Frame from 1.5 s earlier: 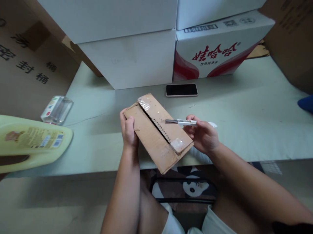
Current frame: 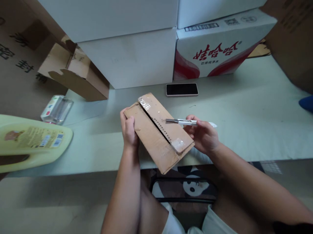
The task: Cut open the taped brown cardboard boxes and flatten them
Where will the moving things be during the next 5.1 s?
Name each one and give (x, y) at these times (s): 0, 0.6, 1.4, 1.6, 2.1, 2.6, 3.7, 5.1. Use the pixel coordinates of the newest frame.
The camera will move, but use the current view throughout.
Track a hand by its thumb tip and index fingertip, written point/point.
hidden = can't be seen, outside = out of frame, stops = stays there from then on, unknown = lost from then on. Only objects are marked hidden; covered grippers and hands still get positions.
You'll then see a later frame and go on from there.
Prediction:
white utility knife: (192, 123) (191, 123) (191, 123) (191, 123) (191, 123) (191, 123) (191, 123) (227, 181)
right hand: (195, 121)/(189, 123) (194, 121)/(188, 123) (195, 121)/(188, 123) (195, 121)/(188, 124) (193, 121)/(187, 124) (194, 121)/(188, 125) (194, 121)/(187, 125) (199, 166)/(199, 176)

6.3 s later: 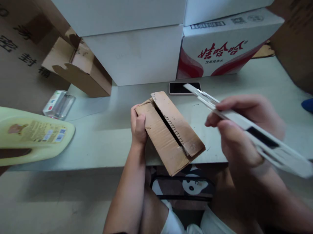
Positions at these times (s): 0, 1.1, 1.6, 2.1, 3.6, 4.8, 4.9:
small taped brown cardboard box: (169, 133) (162, 132) (153, 125) (171, 115) (159, 107) (155, 108) (155, 108)
white utility knife: (247, 129) (238, 116) (199, 118) (215, 111) (201, 114) (194, 115) (194, 115)
left hand: (142, 113)/(142, 108) (132, 110)/(137, 110) unknown
right hand: (214, 126)/(207, 118) (219, 111)/(215, 106) (188, 119)/(186, 112) (203, 111)/(204, 101) (192, 112)/(195, 110) (183, 119)/(186, 109) unknown

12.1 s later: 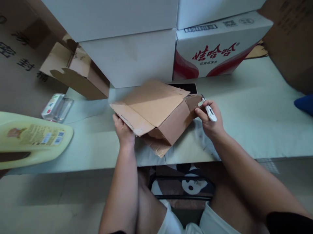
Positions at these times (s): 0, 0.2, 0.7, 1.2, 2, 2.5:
small taped brown cardboard box: (156, 115) (157, 115) (158, 116) (157, 117) (155, 112) (145, 95)
white utility knife: (209, 110) (209, 111) (209, 112) (207, 111) (196, 116) (208, 111)
left hand: (129, 113)/(129, 114) (124, 114)/(134, 118) (138, 117)/(150, 123) (141, 119)/(135, 121) (136, 116)/(128, 112) (126, 111)/(125, 109)
right hand: (194, 110)/(203, 107) (195, 109)/(203, 107) (194, 109)/(203, 107) (194, 111)/(200, 106) (185, 120)/(190, 113) (196, 110)/(203, 105)

